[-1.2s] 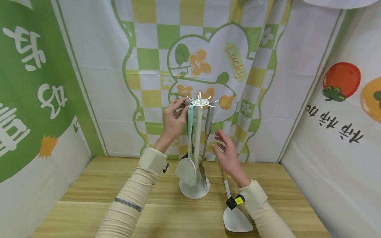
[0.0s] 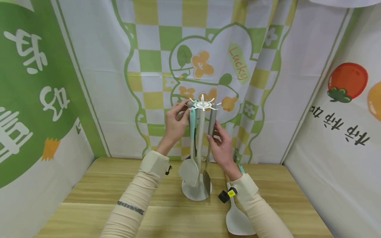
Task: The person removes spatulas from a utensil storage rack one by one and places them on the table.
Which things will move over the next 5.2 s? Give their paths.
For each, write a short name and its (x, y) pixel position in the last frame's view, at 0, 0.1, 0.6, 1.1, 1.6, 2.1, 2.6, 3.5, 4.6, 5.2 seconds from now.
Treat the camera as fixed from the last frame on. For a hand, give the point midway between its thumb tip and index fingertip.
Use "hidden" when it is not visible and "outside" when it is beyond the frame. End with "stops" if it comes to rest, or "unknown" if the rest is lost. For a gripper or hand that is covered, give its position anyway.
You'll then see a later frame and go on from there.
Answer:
stainless steel spatula: (209, 148) (210, 148) (212, 150) (211, 150) (213, 150) (214, 150) (217, 150) (220, 155) (240, 155) (250, 157)
right hand: (206, 127) (206, 127) (207, 127) (206, 127) (208, 125) (211, 125) (213, 125) (217, 129) (237, 128) (246, 128)

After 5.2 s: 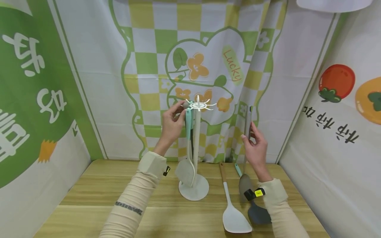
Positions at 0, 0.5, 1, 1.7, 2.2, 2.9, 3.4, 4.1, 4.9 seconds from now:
stainless steel spatula: (245, 156) (255, 156) (266, 159) (276, 167) (280, 172) (282, 178) (280, 180) (279, 180) (273, 172)
right hand: (241, 128) (251, 128) (260, 130) (269, 135) (273, 138) (271, 143) (268, 144) (266, 146) (261, 150)

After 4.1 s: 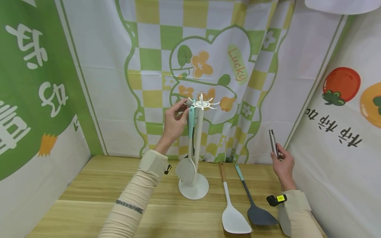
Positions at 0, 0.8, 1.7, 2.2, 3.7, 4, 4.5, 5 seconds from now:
stainless steel spatula: (280, 182) (274, 174) (270, 167) (267, 169) (263, 175) (262, 173) hidden hidden
right hand: (268, 147) (262, 151) (261, 160) (259, 167) (256, 177) (256, 179) (249, 164) (229, 127)

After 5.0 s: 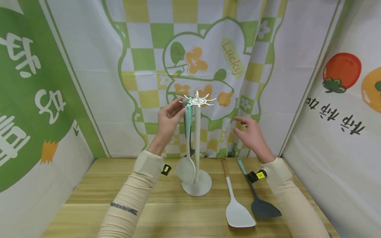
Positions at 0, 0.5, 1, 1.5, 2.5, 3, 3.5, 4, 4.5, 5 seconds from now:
cream spatula with gray handle: (185, 101) (185, 101) (185, 127) (186, 134) (184, 136) (180, 137) (178, 137) (178, 137) (176, 137) (171, 139)
left hand: (179, 104) (179, 113) (181, 120) (183, 125) (182, 126) (181, 127) (180, 126) (178, 125) (176, 123) (173, 125)
right hand: (228, 123) (207, 100) (199, 102) stops

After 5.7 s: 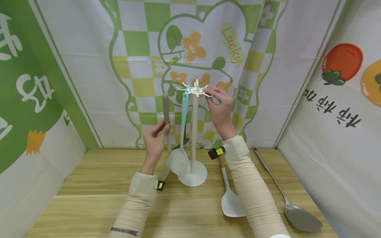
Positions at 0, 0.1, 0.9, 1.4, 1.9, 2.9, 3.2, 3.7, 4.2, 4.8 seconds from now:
cream spatula with gray handle: (168, 141) (167, 142) (162, 145) (161, 150) (160, 157) (161, 163) (160, 166) (161, 169) (160, 172) (160, 174)
left hand: (164, 122) (162, 123) (156, 126) (155, 128) (156, 131) (159, 135) (159, 136) (159, 139) (159, 141) (160, 144)

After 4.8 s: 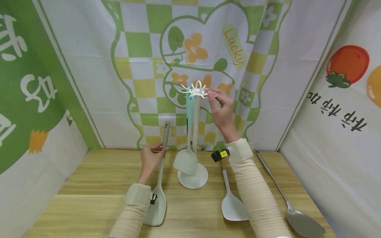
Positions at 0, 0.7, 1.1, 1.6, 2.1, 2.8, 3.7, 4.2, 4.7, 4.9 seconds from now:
cream spatula with gray handle: (160, 175) (160, 176) (159, 176) (158, 178) (158, 180) (158, 183) (157, 186) stops
left hand: (161, 145) (160, 145) (160, 146) (159, 148) (159, 151) (157, 156) (156, 162) (155, 165) (155, 163) (156, 160)

